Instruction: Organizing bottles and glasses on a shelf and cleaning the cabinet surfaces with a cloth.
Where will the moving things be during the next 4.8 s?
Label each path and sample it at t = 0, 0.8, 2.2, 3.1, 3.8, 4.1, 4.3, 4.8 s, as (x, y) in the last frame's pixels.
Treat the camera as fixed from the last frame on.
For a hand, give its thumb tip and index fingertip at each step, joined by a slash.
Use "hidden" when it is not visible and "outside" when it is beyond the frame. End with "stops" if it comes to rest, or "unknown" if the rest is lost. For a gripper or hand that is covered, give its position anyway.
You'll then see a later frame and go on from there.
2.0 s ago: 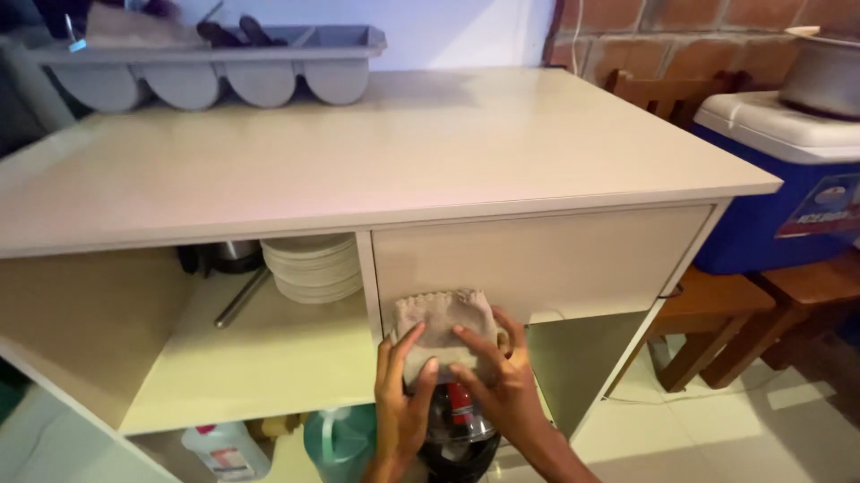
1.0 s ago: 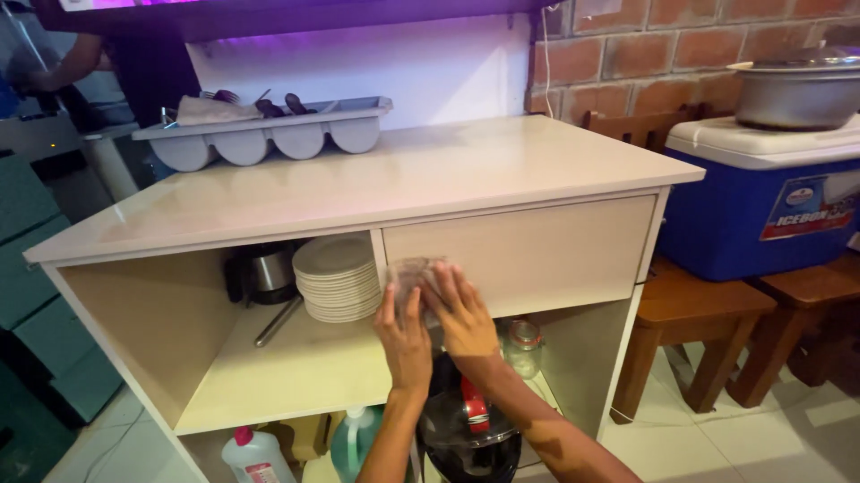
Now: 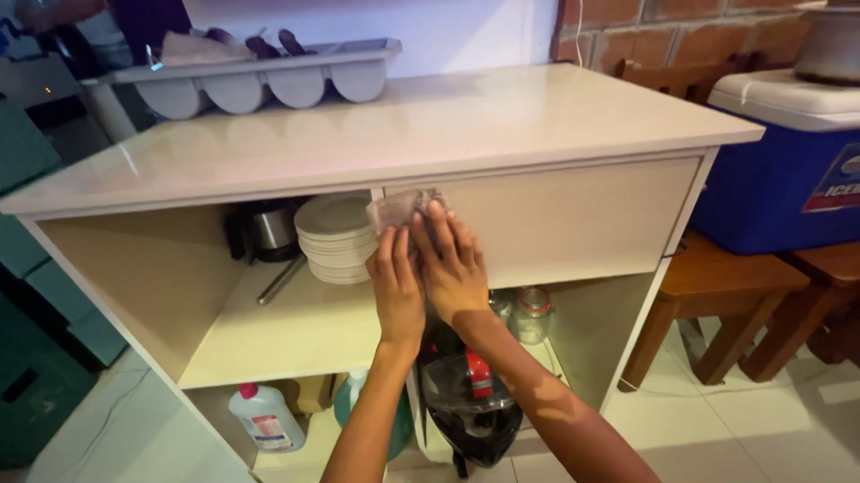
folded gray cloth: (407, 217) (513, 177) (713, 171) (501, 265) (378, 217) (384, 226) (418, 239) (522, 233)
left hand: (415, 257)/(403, 230) (494, 220)/(500, 182) (684, 220)/(701, 179) (487, 306)/(492, 273) (379, 266)/(368, 227) (390, 278)/(380, 239) (420, 285)/(413, 245) (512, 281)/(517, 238)
right hand: (424, 253)/(419, 217) (504, 215)/(523, 177) (695, 207)/(728, 175) (495, 302)/(510, 264) (404, 261)/(393, 213) (414, 272)/(402, 227) (442, 278)/(434, 235) (546, 269)/(544, 225)

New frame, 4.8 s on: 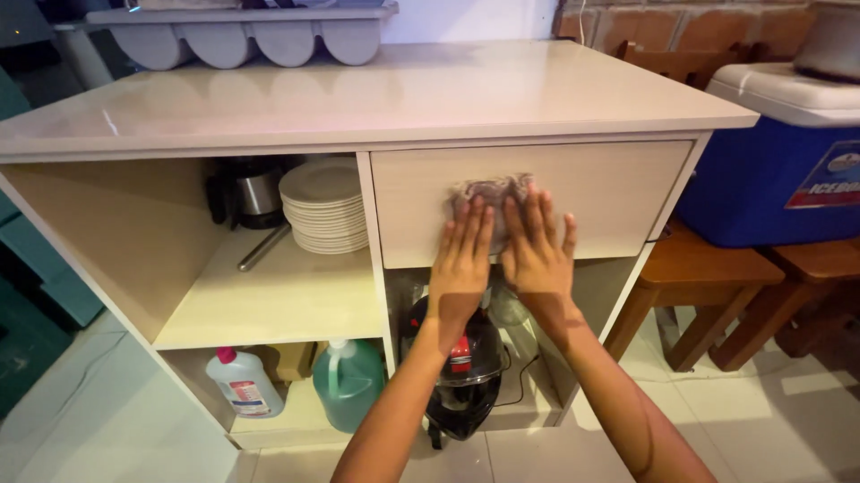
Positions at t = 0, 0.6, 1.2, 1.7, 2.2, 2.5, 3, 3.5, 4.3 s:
folded gray cloth: (492, 204) (564, 186) (426, 168) (374, 215) (459, 234) (514, 225) (538, 213) (455, 196) (442, 240)
left hand: (480, 249)/(485, 206) (548, 227)/(579, 196) (417, 217)/(424, 176) (382, 263)/(373, 221) (456, 275)/(460, 239) (508, 265)/(517, 231) (532, 252)/(538, 217) (457, 246)/(456, 204) (440, 290)/(440, 245)
right hand: (514, 240)/(513, 198) (560, 232)/(580, 186) (441, 220)/(441, 169) (401, 257)/(387, 211) (481, 265)/(475, 232) (533, 260)/(531, 225) (545, 253)/(555, 214) (472, 238)/(473, 195) (462, 281)/(454, 242)

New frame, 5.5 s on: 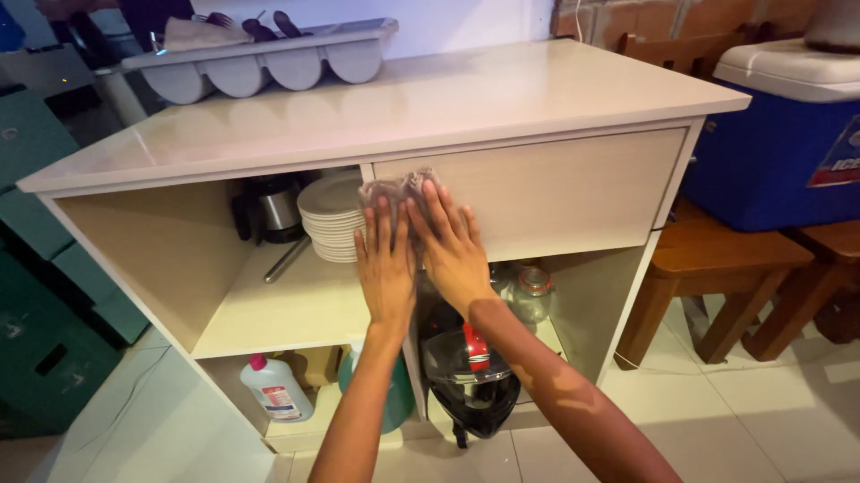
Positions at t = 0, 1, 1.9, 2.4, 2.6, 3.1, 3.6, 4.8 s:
folded gray cloth: (400, 197) (641, 146) (671, 167) (642, 200) (608, 215) (514, 240) (439, 243) (343, 307)
left hand: (411, 243)/(402, 203) (632, 194)/(644, 153) (662, 212)/(675, 173) (627, 243)/(641, 207) (595, 257)/(609, 223) (505, 279)/(513, 244) (433, 281)/(436, 248) (325, 318)/(319, 305)
right hand: (427, 241)/(411, 201) (659, 183)/(659, 146) (679, 200)/(686, 168) (653, 232)/(658, 199) (619, 251)/(621, 218) (529, 272)/(526, 239) (459, 275)/(446, 244) (363, 309)/(393, 259)

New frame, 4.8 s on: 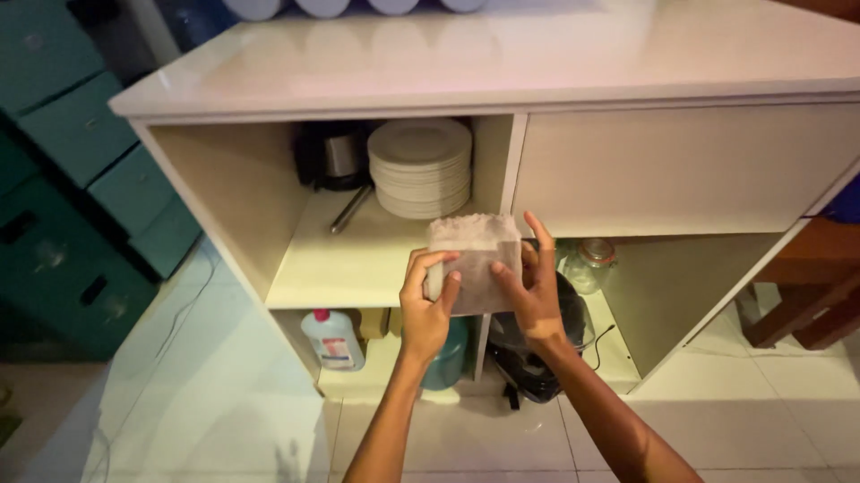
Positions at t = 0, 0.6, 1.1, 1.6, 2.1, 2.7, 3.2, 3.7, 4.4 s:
folded gray cloth: (474, 263) (470, 275) (412, 259) (348, 248) (376, 243) (414, 244) (395, 247) (355, 254) (361, 257)
left hand: (457, 273)/(451, 259) (456, 289)/(448, 264) (395, 272)/(389, 246) (326, 260)/(318, 235) (354, 255)/(345, 230) (394, 255)/(387, 231) (373, 257)/(364, 231) (332, 260)/(324, 234) (338, 264)/(330, 238)
right hand: (496, 266)/(529, 214) (491, 276)/(516, 220) (434, 265)/(458, 214) (374, 249)/(400, 201) (398, 243)/(419, 195) (439, 246)/(428, 223) (419, 248)/(409, 230) (381, 258)/(369, 239) (386, 254)/(375, 235)

